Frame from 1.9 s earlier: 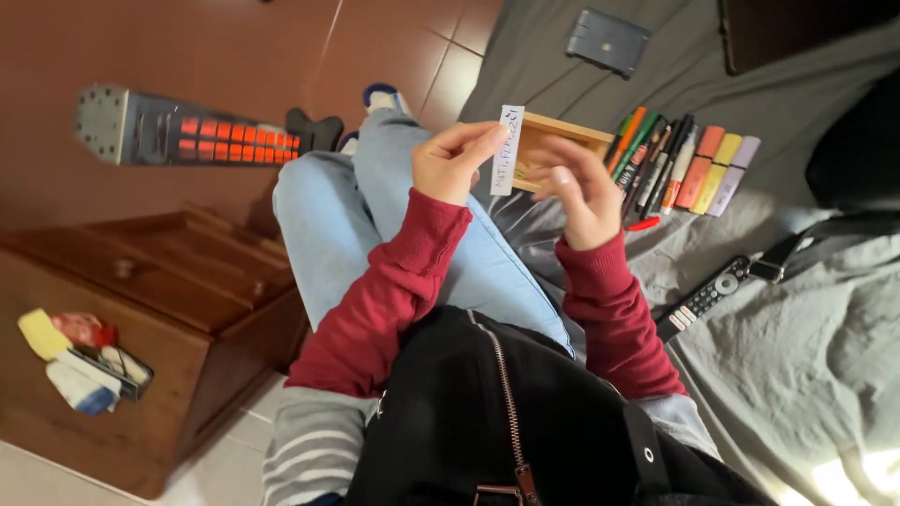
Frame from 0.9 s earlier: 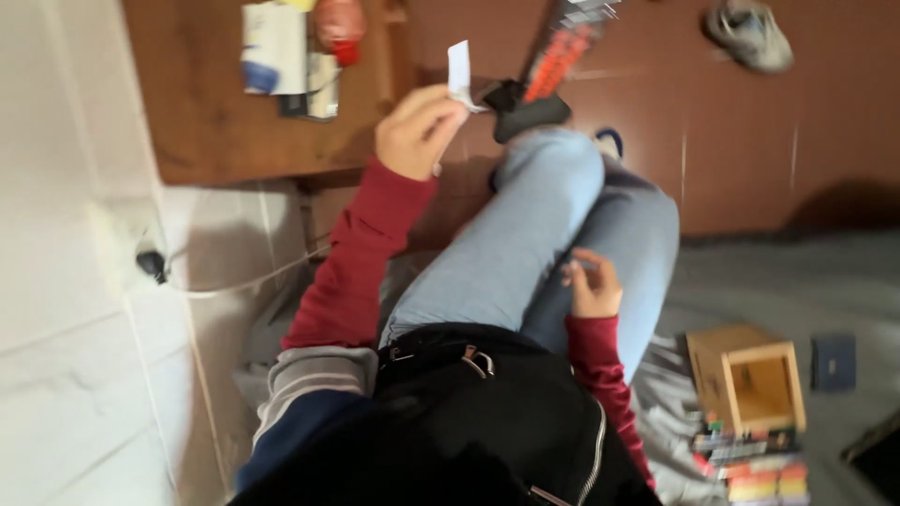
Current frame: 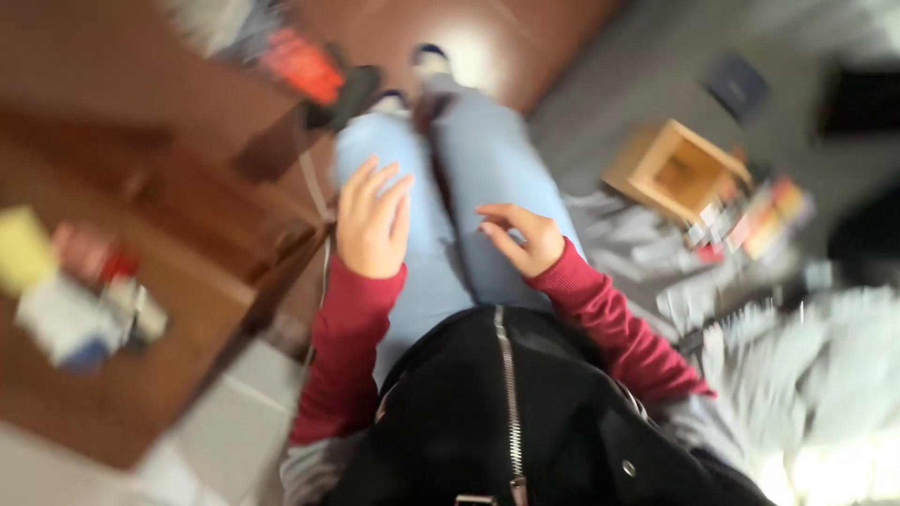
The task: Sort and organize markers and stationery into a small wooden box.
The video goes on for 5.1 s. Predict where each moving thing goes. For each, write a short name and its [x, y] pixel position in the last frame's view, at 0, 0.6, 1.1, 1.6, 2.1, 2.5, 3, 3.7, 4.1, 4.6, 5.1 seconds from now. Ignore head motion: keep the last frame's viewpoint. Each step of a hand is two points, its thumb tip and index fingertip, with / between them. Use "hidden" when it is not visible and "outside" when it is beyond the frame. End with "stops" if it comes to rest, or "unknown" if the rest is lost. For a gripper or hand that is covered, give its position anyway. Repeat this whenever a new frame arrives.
tan rubber band: hidden hidden hidden [661, 179] [741, 147] hidden hidden hidden hidden hidden hidden
green paper clip: hidden [650, 182] [650, 180] [649, 178] [648, 175] [631, 186] stops
left hand: [404, 195]/[409, 177] [603, 219]/[638, 199] [598, 223]/[637, 206] [604, 217]/[638, 200] [683, 203]/[684, 144] [623, 175]/[626, 139] [584, 202]/[595, 187] [597, 215]/[594, 184] [609, 233]/[607, 177] [617, 255]/[625, 199] [576, 226]/[582, 199]
right hand: [493, 224]/[490, 205] [685, 190]/[681, 177] [641, 204]/[639, 175] [646, 202]/[655, 192] [691, 195]/[713, 192] [671, 190]/[678, 185] [636, 217]/[627, 192] [650, 234]/[654, 227] [625, 248]/[646, 198] [670, 240]/[667, 233] unknown

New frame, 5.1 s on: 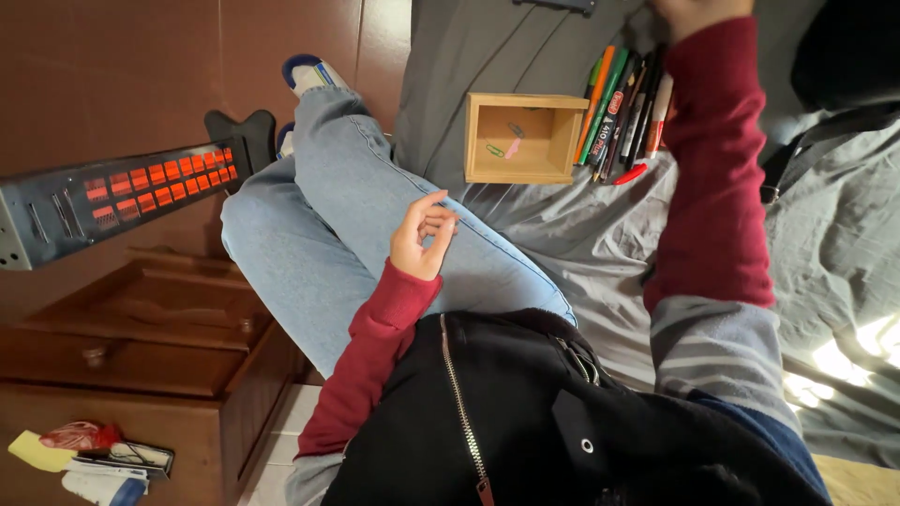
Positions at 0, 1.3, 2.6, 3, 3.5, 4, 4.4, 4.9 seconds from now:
pink paper clip: [512, 148] hidden [24, 414] hidden hidden hidden hidden hidden
left hand: [452, 224]/[444, 194] [446, 222]/[445, 201] [29, 407]/[12, 410] outside [354, 258]/[353, 237] [496, 244]/[500, 231] [491, 239]/[495, 224] [488, 237]/[492, 223]

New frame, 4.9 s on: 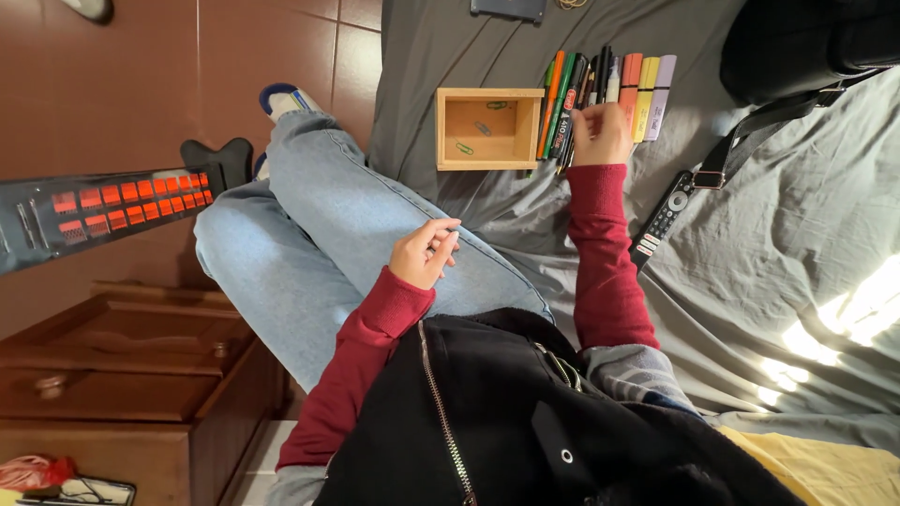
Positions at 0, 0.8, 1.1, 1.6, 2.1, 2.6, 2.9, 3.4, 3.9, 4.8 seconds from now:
bunch of green, orange and black markers: [557, 104] [602, 98] [616, 98] [624, 95] [605, 102] [474, 253] [436, 257] [430, 267] [409, 249] [417, 235]
red pen cap: [599, 170] [599, 170] [599, 170] [599, 170] [599, 170] [599, 170] [599, 170] [599, 170] [600, 171] [474, 130]
left hand: [454, 238]/[458, 225] [455, 237]/[460, 224] [452, 236]/[456, 223] [451, 238]/[455, 225] [452, 238]/[457, 226] [494, 265]/[497, 223] [455, 244]/[455, 249] [463, 244]/[451, 256] [437, 232]/[423, 260] [447, 229]/[435, 253]
right hand: [578, 112]/[589, 117] [577, 117]/[587, 102] [591, 111]/[615, 105] [603, 101]/[620, 95] [578, 115]/[597, 106] [460, 287]/[450, 256] [469, 259]/[426, 243] [449, 201]/[405, 244] [596, 172]/[610, 156] [561, 4]/outside

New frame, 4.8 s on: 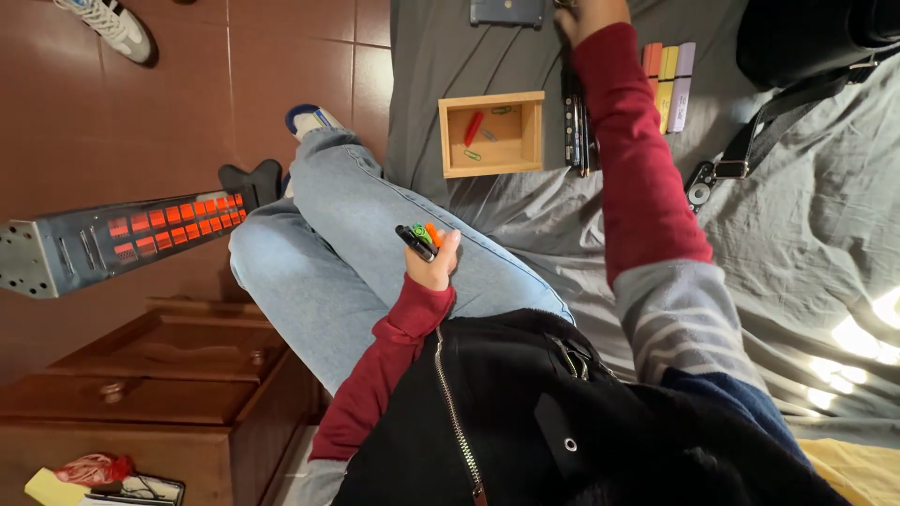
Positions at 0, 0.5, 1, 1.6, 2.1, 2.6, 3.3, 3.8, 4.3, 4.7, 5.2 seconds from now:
bunch of green, orange and black markers: [423, 242] [427, 239] [434, 228] [432, 228] [411, 233] [438, 255] [464, 290] [535, 129] [508, 159] stops
tan rubber band: [565, 4] [618, 5] [529, 161] [426, 247] [427, 262] [461, 268] [453, 289] [539, 124] [513, 160] stops
wooden nightstand drawer: [112, 395] [112, 395] [112, 395] [112, 395] [112, 395] [112, 395] [112, 395] [112, 395] [112, 395] [112, 395] [77, 351]
left hand: [455, 234]/[444, 258] [462, 235]/[449, 253] [450, 232]/[441, 238] [435, 243]/[414, 244] [422, 255]/[401, 233] [416, 259]/[461, 274] [467, 308]/[459, 278] [463, 263]/[439, 211] [411, 263]/[403, 241] [175, 306]/[144, 320] [107, 300]/[66, 338]
right hand: [561, 8]/outside [631, 15]/[628, 18] [545, 154]/[527, 130] [438, 265]/[446, 225] [448, 306]/[446, 301] [440, 278]/[452, 213] [472, 316]/[456, 295] [570, 87]/[575, 92] [642, 68]/[634, 54] [377, 286]/[360, 284] [361, 291]/[340, 281]

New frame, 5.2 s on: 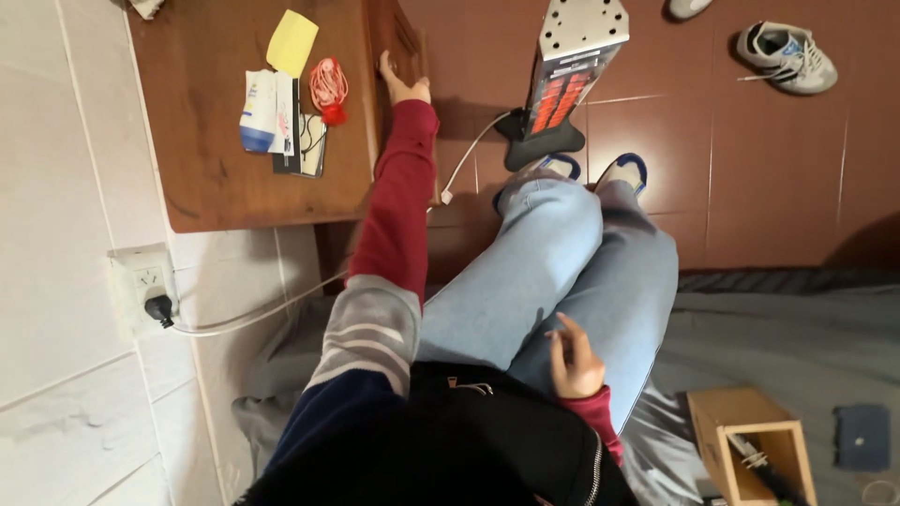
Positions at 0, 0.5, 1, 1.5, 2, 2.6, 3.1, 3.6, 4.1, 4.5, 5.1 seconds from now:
wooden nightstand drawer: [394, 70] [450, 37] [474, 30] [474, 30] [474, 30] [474, 30] [400, 62] [492, 0] [519, 12] [372, 116] [372, 116]
green highlighter: hidden [414, 114] [431, 94] [445, 77] [440, 86] [606, 253] [573, 275] [606, 300] [580, 315] [594, 335] [663, 427]
white pen with orange grip: hidden [427, 111] hidden hidden hidden [613, 223] [578, 244] [624, 275] [589, 295] [620, 310] [572, 293]
left hand: [424, 77]/[384, 48] [514, 64]/[479, 16] [456, 73]/[454, 45] [435, 82]/[432, 83] [440, 94]/[426, 86] [580, 272]/[585, 243] [457, 51]/[450, 27] [517, 38]/[509, 17] [531, 34]/[519, 6] [590, 186]/[595, 180] [588, 282]/[599, 292]
right hand: [558, 335]/[565, 316] [564, 318]/[570, 303] [575, 318]/[579, 304] [574, 314]/[576, 302] [568, 311]/[570, 299] [597, 237]/[578, 227] [575, 243]/[564, 260] [617, 271]/[604, 283] [589, 288]/[589, 267] [606, 309]/[591, 309] [670, 401]/[646, 381]

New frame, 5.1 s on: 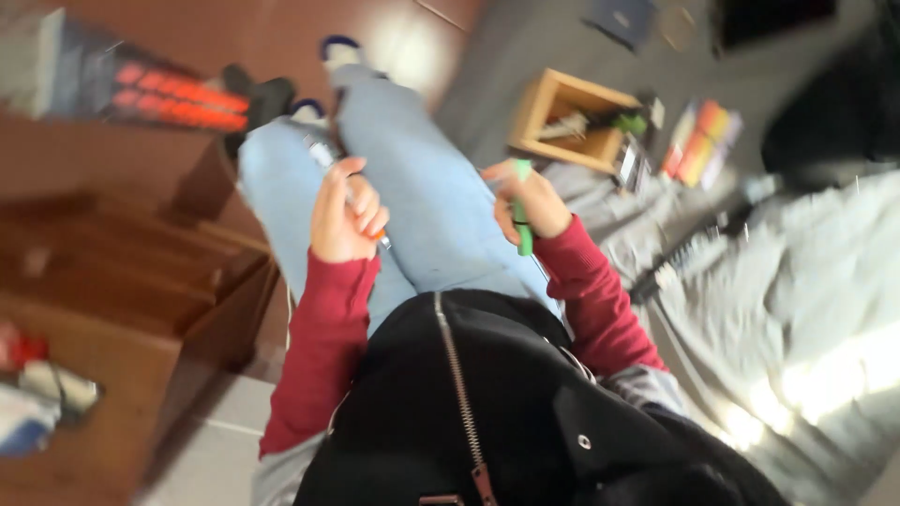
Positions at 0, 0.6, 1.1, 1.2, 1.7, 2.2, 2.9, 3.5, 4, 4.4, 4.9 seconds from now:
bunch of green, orange and black markers: [591, 124] [591, 124] [591, 124] [591, 124] [591, 124] [591, 124] [591, 103] [596, 80] [570, 110] [537, 100] [407, 48]
tan rubber band: [599, 118] [599, 118] [599, 118] [599, 118] [599, 118] [599, 118] hidden hidden [565, 124] [544, 127] hidden
green highlighter: [523, 208] [588, 203] [742, 165] [758, 144] [726, 126] [752, 113] stops
white pen with orange grip: [347, 194] [481, 202] [510, 194] [507, 196] [499, 201] [577, 212] [582, 186] [599, 197] stops
left hand: [341, 172]/[365, 165] [494, 207]/[505, 183] [519, 191]/[537, 182] [519, 193]/[539, 187] [513, 193]/[532, 186] [564, 225]/[577, 228] [568, 121]/[569, 104] [589, 64]/[615, 73] [564, 87]/[589, 97] [527, 65]/[543, 90] [380, 13]/[398, 36]
right hand: [516, 176]/[490, 179] [575, 211]/[580, 194] [755, 144]/[744, 139] [757, 135]/[762, 128] [706, 130]/[765, 126] [606, 190]/[581, 166] [609, 163]/[619, 165] [625, 114]/[655, 95] [593, 129]/[624, 119] [597, 164]/[623, 168] [651, 180]/[664, 169]

